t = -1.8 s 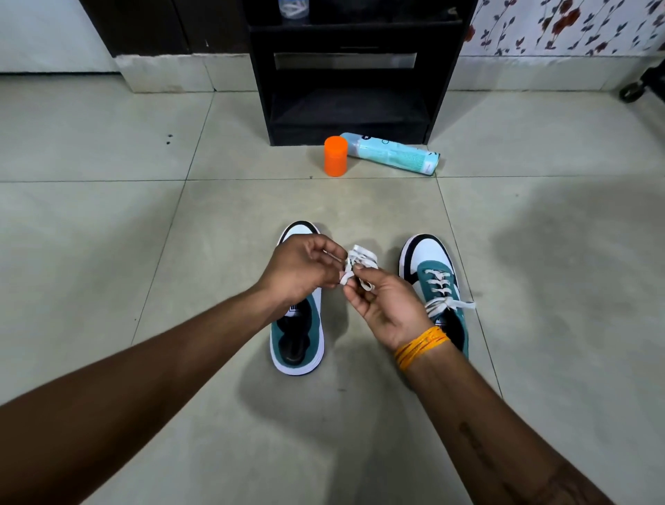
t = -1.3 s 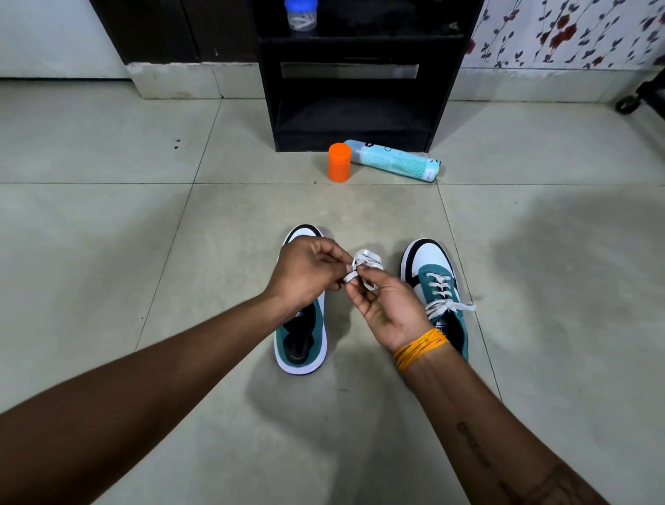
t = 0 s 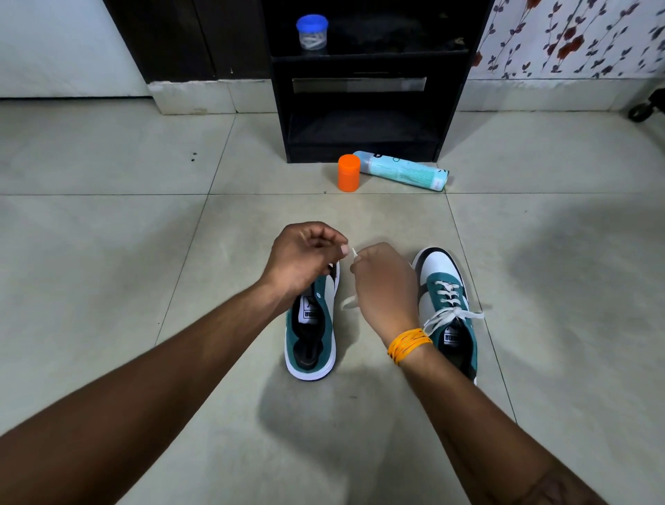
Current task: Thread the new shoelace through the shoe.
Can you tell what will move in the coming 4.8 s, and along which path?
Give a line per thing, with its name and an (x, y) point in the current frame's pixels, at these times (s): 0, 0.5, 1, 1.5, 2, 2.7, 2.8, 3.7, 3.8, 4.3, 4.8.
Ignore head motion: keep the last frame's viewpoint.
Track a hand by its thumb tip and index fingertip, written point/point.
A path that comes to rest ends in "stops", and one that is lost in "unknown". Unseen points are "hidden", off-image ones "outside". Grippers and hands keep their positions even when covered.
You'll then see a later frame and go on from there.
white shoelace: (352, 253) (389, 277) (385, 283) (386, 283) (384, 283) (382, 283) (382, 284) (382, 285) (383, 283) (382, 282) (371, 286)
teal and white sneaker: (312, 310) (312, 310) (306, 343) stops
left hand: (342, 249)/(343, 246) (317, 296)/(302, 275) (304, 306)/(299, 312) (291, 302)/(296, 298) (289, 305)/(295, 295) (286, 300)/(293, 296) (286, 301)/(293, 297) (283, 298)/(290, 298) (285, 298)/(291, 297) (285, 297)/(288, 300) (242, 322)/(255, 320)
right hand: (361, 260)/(357, 263) (340, 288)/(334, 289) (328, 308)/(320, 303) (308, 298)/(302, 299) (304, 298)/(306, 301) (307, 300)/(297, 298) (306, 300)/(298, 298) (307, 300)/(303, 299) (307, 298)/(302, 298) (306, 306)/(300, 294) (317, 333)/(320, 311)

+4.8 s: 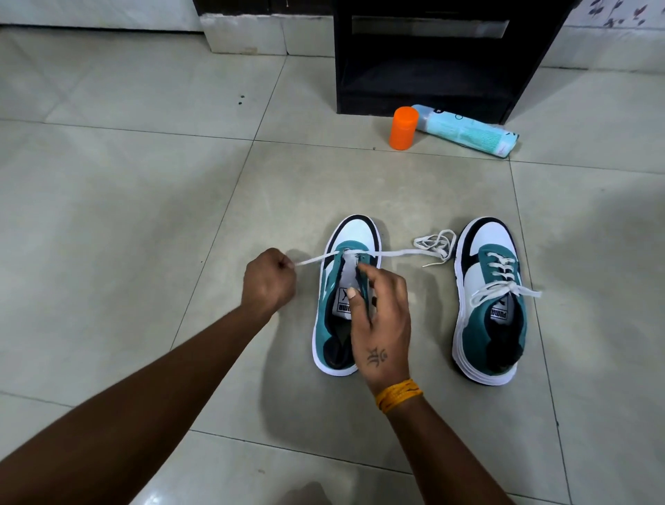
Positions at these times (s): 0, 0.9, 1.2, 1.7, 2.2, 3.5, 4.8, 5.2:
white shoelace: (416, 250) (392, 252) (378, 246) (365, 251) (356, 250) (371, 248) (363, 253) (363, 257)
left hand: (281, 270)/(293, 270) (306, 263)/(311, 256) (288, 265)/(289, 269) (305, 260)/(304, 265) (315, 252)/(315, 260) (347, 237)/(354, 240) (348, 258)/(367, 248) (350, 255)/(364, 244)
right hand: (357, 289)/(363, 267) (360, 280)/(354, 266) (361, 281)/(357, 266) (359, 281)/(355, 267) (358, 282)/(354, 267) (385, 249)/(387, 250) (371, 255)/(369, 251) (384, 260)/(380, 257)

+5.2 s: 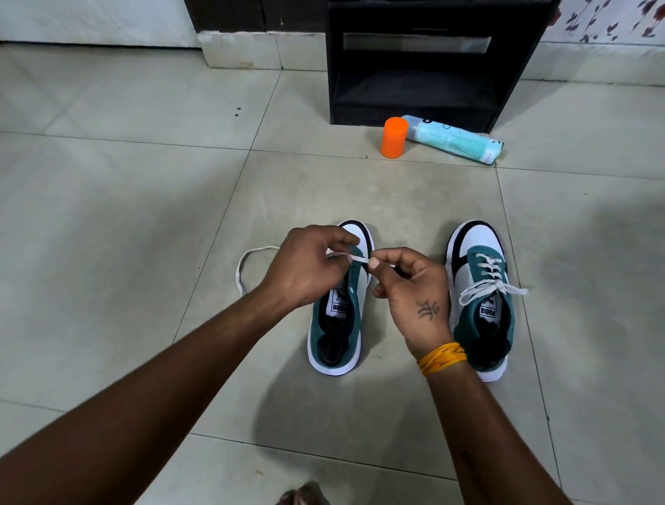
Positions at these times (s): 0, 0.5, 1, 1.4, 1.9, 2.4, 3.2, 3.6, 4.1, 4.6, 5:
white shoelace: (356, 258) (360, 258) (349, 257) (275, 246) (275, 244) (281, 244) (283, 244) (347, 258) (324, 254) stops
left hand: (344, 256)/(356, 246) (346, 258)/(355, 256) (342, 260)/(345, 264) (345, 267)/(340, 270) (345, 262)/(349, 264) (344, 262)/(350, 265) (343, 256)/(352, 257) (344, 264)/(348, 255) (338, 281)/(328, 283) stops
right hand: (376, 261)/(372, 258) (369, 259)/(367, 255) (341, 290)/(354, 261) (366, 277)/(361, 266) (364, 278)/(356, 265) (363, 277)/(356, 263) (375, 263)/(365, 248) (374, 256)/(369, 258) (374, 267)/(375, 259) (376, 269)/(380, 262) (386, 269)/(389, 259)

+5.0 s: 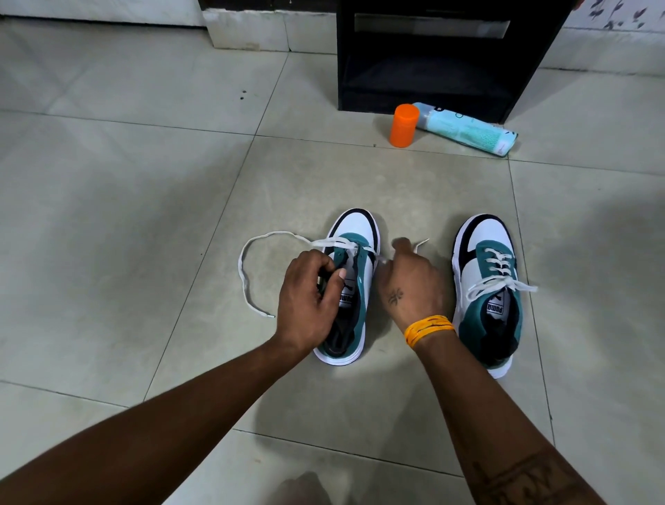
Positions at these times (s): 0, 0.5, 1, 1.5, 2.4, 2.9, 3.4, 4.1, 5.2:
white shoelace: (330, 243) (332, 243) (342, 242) (348, 246) (349, 245) (348, 245) (356, 188) (367, 90) (353, 168)
left hand: (337, 270)/(329, 276) (337, 271)/(330, 275) (337, 270)/(331, 274) (319, 248)/(327, 242) (326, 239)/(322, 251) (319, 220)/(322, 226) (346, 152)/(357, 156) (348, 26)/(392, 7) (335, 81)/(346, 93)
right hand: (392, 262)/(395, 252) (374, 254)/(377, 255) (374, 254)/(376, 252) (375, 250)/(375, 246) (370, 250)/(375, 236) (375, 233)/(372, 234) (378, 154)/(368, 156) outside (412, 87)/(403, 100)

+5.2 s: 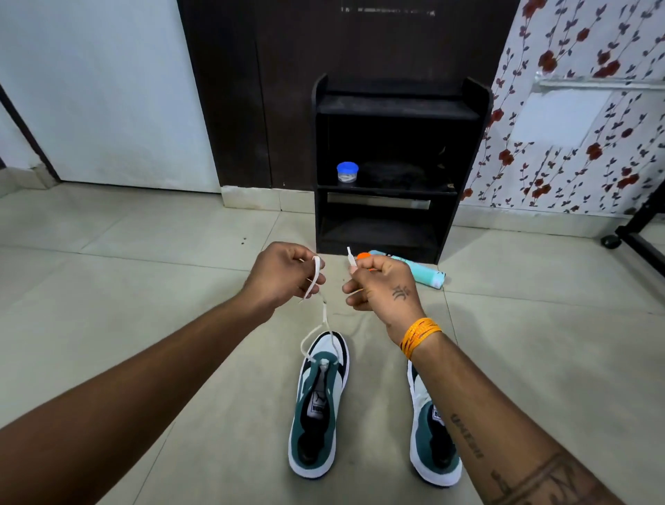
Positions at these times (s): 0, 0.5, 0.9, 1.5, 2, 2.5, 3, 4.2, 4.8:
white shoelace: (323, 312) (327, 347) (322, 359) (327, 362) (327, 359) (323, 336) (330, 269) (335, 239) (322, 325)
left hand: (312, 265)/(319, 271) (320, 359)/(310, 345) (326, 368)/(311, 350) (325, 367)/(312, 349) (298, 349)/(306, 339) (317, 272)/(324, 266) (330, 196)/(341, 198) (338, 143)/(340, 143) (305, 254)/(309, 254)
right hand: (355, 269)/(351, 275) (340, 366)/(333, 364) (342, 362)/(340, 367) (359, 364)/(353, 369) (353, 352)/(345, 352) (352, 264)/(347, 263) (358, 187)/(353, 189) (352, 143)/(349, 143) (356, 275)/(351, 273)

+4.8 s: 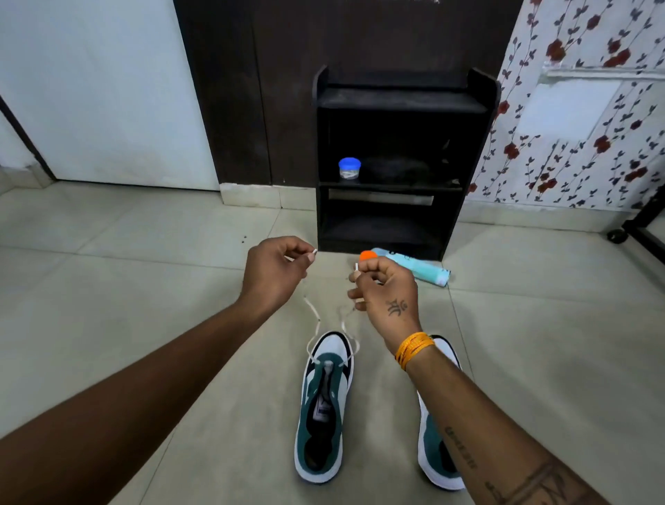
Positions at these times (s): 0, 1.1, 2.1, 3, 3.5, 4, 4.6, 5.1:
white shoelace: (327, 328) (314, 359) (309, 358) (309, 364) (305, 367) (316, 364) (311, 360) (311, 361)
left hand: (309, 254)/(312, 253) (322, 383)/(321, 373) (310, 374)/(318, 368) (274, 398)/(277, 398) (274, 389)/(272, 383) (300, 373)/(304, 364) (300, 374)/(302, 368) (299, 372)/(296, 371)
right hand: (362, 275)/(357, 274) (336, 370)/(330, 367) (325, 373)/(320, 372) (336, 391)/(327, 379) stops

